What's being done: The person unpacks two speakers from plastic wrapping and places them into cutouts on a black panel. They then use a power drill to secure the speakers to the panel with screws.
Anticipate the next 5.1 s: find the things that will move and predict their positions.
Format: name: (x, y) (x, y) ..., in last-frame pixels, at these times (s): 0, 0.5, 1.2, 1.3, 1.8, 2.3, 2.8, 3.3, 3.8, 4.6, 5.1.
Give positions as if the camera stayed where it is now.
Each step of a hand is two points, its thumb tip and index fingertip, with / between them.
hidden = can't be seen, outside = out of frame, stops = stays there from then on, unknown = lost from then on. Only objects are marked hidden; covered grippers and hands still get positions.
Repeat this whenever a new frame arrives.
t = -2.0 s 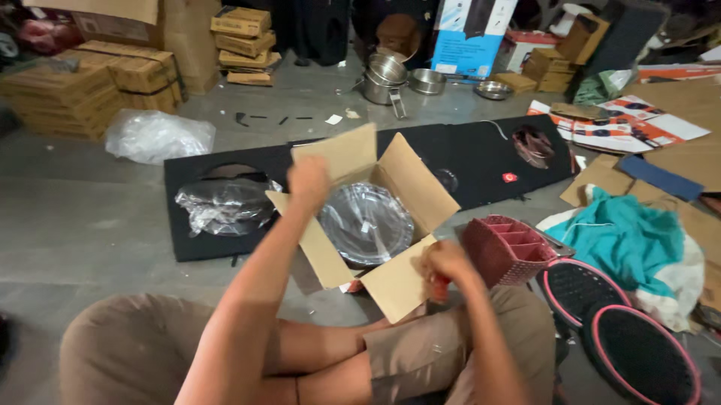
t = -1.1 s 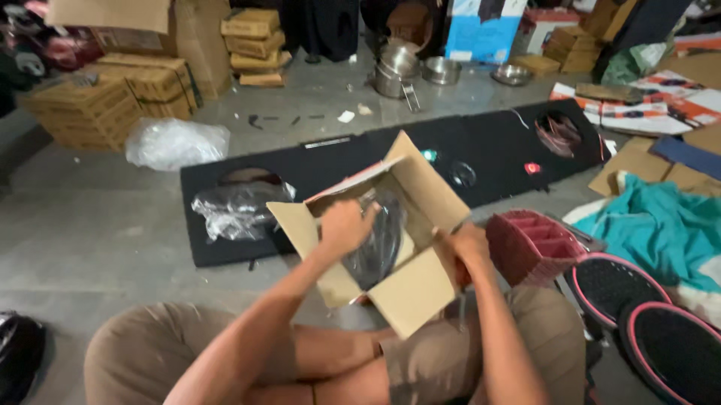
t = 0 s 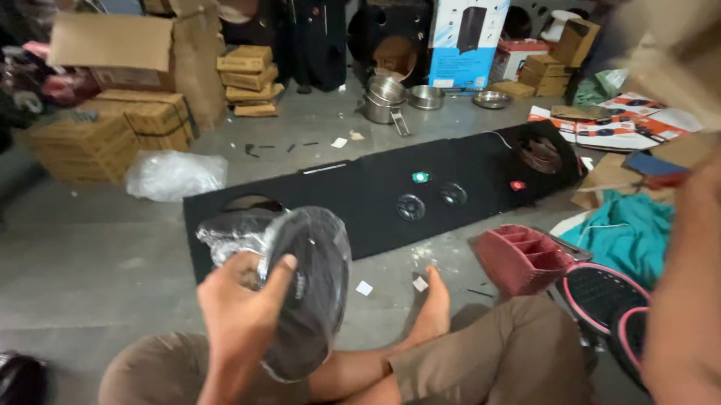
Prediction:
round black speaker: (302, 292) (368, 276) (340, 275) (335, 275) (335, 270) (336, 265) (334, 265) (323, 272) (324, 270) (359, 264) (362, 261)
clear plastic speaker bag: (304, 290) (370, 274) (341, 274) (336, 274) (336, 270) (336, 265) (334, 265) (324, 273) (324, 271) (359, 265) (362, 263)
red-handled screwdriver: (669, 180) (438, 311) (412, 313) (439, 276) (474, 270) (473, 300) (473, 300) (473, 300) (473, 300) (473, 300) hidden
left hand: (288, 260)/(274, 284) (353, 248)/(342, 255) (330, 253)/(321, 261) (321, 253)/(312, 265) (310, 254)/(311, 259) (298, 250)/(316, 252) (315, 274)/(322, 280) (300, 288)/(296, 293) (278, 280)/(281, 290) (320, 295)/(325, 289) (331, 299)/(326, 301)
right hand: (682, 121)/(677, 131) (437, 256)/(429, 258) (420, 274)/(419, 274) (454, 252)/(454, 251) (465, 272)/(471, 270) (352, 301)/(358, 287) (360, 294)/(363, 284) (373, 288)/(381, 292) (360, 291)/(365, 299) (379, 301)/(376, 305) (363, 281)/(360, 289)

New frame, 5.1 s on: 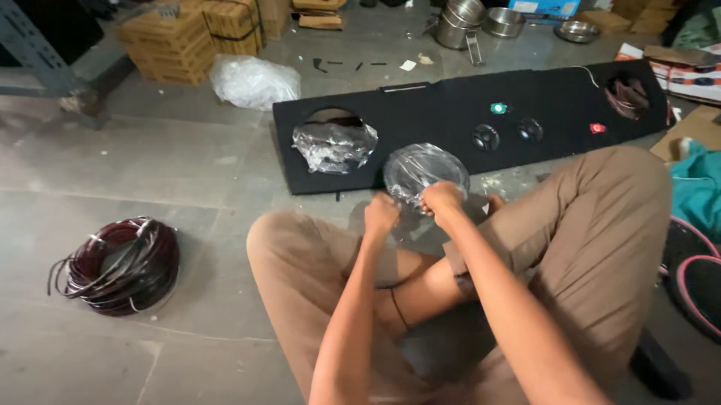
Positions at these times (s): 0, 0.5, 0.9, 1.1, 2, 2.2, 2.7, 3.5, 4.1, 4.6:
clear plastic speaker bag: (426, 178) (425, 176) (425, 179) (422, 180) (429, 180) (440, 183) (428, 183) (428, 187) (423, 187) (421, 190)
left hand: (398, 204)/(392, 206) (414, 209)/(400, 220) (394, 195)/(396, 206) (390, 196)/(391, 204) (403, 183)/(386, 188) (423, 213)/(407, 188) (385, 199)/(380, 195) (393, 194)/(394, 205) (412, 225)/(400, 210) (418, 215)/(405, 213)
right hand: (426, 194)/(423, 200) (435, 193)/(434, 202) (443, 183)/(452, 186) (433, 200)/(457, 201) (471, 195)/(470, 198) (499, 183)/(498, 186) (476, 205)/(477, 201) (466, 208)/(463, 216) (438, 230)/(445, 228) (441, 216)/(445, 223)

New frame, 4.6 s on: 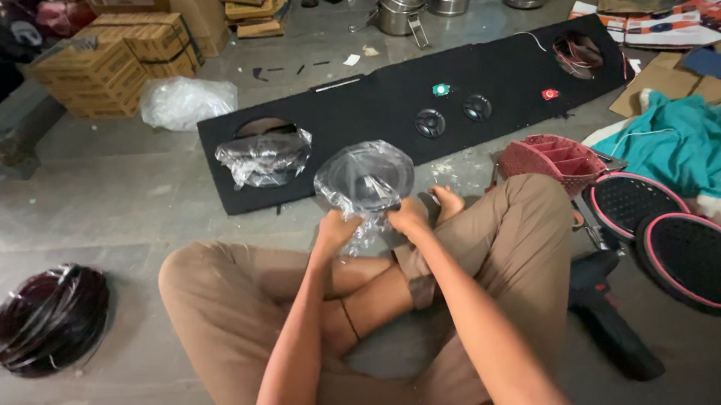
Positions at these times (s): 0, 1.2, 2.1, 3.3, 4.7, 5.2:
clear plastic speaker bag: (364, 190) (369, 186) (363, 185) (363, 180) (370, 183) (354, 178)
left hand: (362, 218)/(352, 216) (337, 204)/(334, 202) (346, 205)/(324, 197) (346, 204)/(325, 198) (313, 189)/(314, 196) (339, 197)/(324, 195)
right hand: (389, 214)/(395, 220) (409, 179)/(434, 159) (403, 197)/(405, 191) (401, 195)/(404, 190) (427, 168)/(440, 160) (395, 173)/(396, 169)

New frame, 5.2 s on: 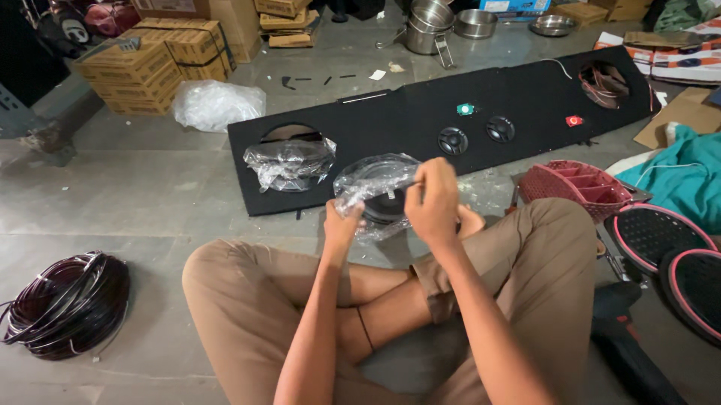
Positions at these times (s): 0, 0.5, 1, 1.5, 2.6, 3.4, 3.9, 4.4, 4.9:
round black speaker: (380, 191) (387, 192) (386, 193) (386, 193) (393, 196) (389, 196) (388, 203) (380, 225) (386, 230)
clear plastic speaker bag: (377, 187) (388, 190) (387, 189) (390, 193) (392, 190) (388, 191) (389, 190) (384, 203) (384, 202)
left hand: (360, 205)/(345, 202) (332, 191)/(339, 194) (331, 190)/(337, 191) (360, 213)/(338, 205) (396, 223)/(400, 203) (355, 208)/(355, 210) (354, 206)/(342, 201) (345, 212)/(339, 226) (343, 209)/(334, 224)
right hand: (420, 184)/(422, 180) (390, 233)/(388, 214) (389, 227)/(385, 211) (397, 216)/(397, 212) (450, 203)/(444, 184) (408, 213)/(406, 215) (414, 206)/(415, 214) (410, 219)/(423, 221) (420, 229)/(429, 221)

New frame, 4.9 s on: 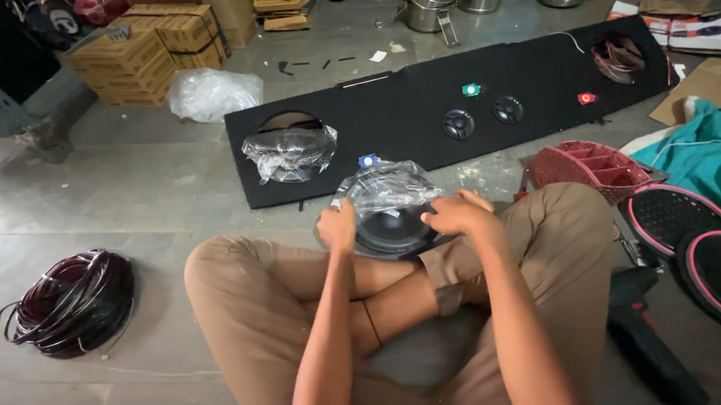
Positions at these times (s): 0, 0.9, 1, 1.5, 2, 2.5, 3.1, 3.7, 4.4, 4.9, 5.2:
clear plastic speaker bag: (389, 188) (386, 185) (387, 184) (386, 180) (390, 176) (389, 175) (387, 175) (382, 172) (385, 168) (375, 168) (378, 164)
left hand: (346, 197)/(337, 212) (351, 204)/(338, 213) (348, 202)/(334, 214) (334, 197)/(326, 196) (367, 208)/(343, 181) (343, 195)/(335, 193) (359, 203)/(338, 176) (359, 201)/(334, 207) (367, 209)/(347, 186) (360, 204)/(344, 196) (358, 202)/(350, 197)
right hand: (426, 216)/(435, 207) (435, 192)/(435, 193) (441, 190)/(443, 194) (438, 197)/(439, 182) (442, 193)/(431, 190) (430, 195)/(443, 168) (426, 197)/(436, 178) (417, 202)/(427, 171) (412, 205)/(419, 176) (430, 175)/(424, 185) (435, 176)/(430, 189)

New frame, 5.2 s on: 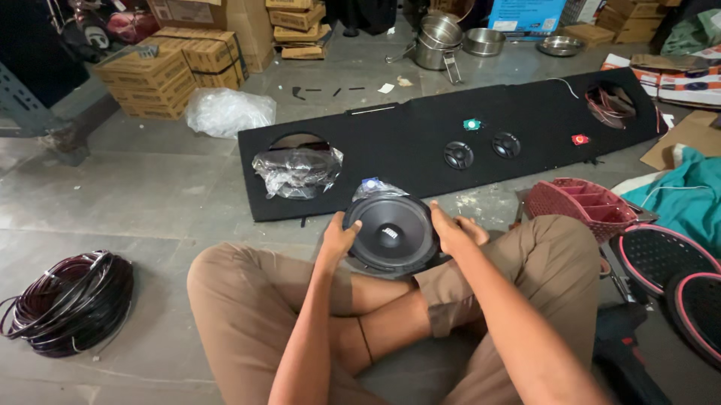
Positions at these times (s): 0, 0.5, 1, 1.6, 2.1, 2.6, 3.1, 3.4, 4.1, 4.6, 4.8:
round black speaker: (390, 234) (398, 236) (392, 233) (388, 231) (358, 221) (355, 220) (358, 215) (366, 225) stops
clear plastic speaker bag: (380, 189) (395, 185) (394, 189) (396, 190) (397, 215) (394, 202) (394, 211) (400, 200) (433, 189) (409, 189) (408, 202)
left hand: (358, 224)/(350, 219) (371, 220)/(367, 212) (355, 211)/(343, 212) (422, 267)/(425, 236) (382, 224)/(376, 206) (380, 215)/(372, 199) (359, 207)/(357, 193) (366, 230)/(369, 212) (374, 233)/(372, 216) (359, 236)/(362, 212) (361, 235)/(364, 216)
right hand: (435, 204)/(429, 217) (443, 200)/(442, 206) (447, 204)/(441, 214) (443, 207)/(435, 213) (422, 209)/(418, 213) (389, 223)/(395, 223) (422, 244)/(425, 246) (438, 218)/(436, 219) (474, 201)/(476, 199) (402, 235)/(417, 207) (407, 256)/(413, 237)

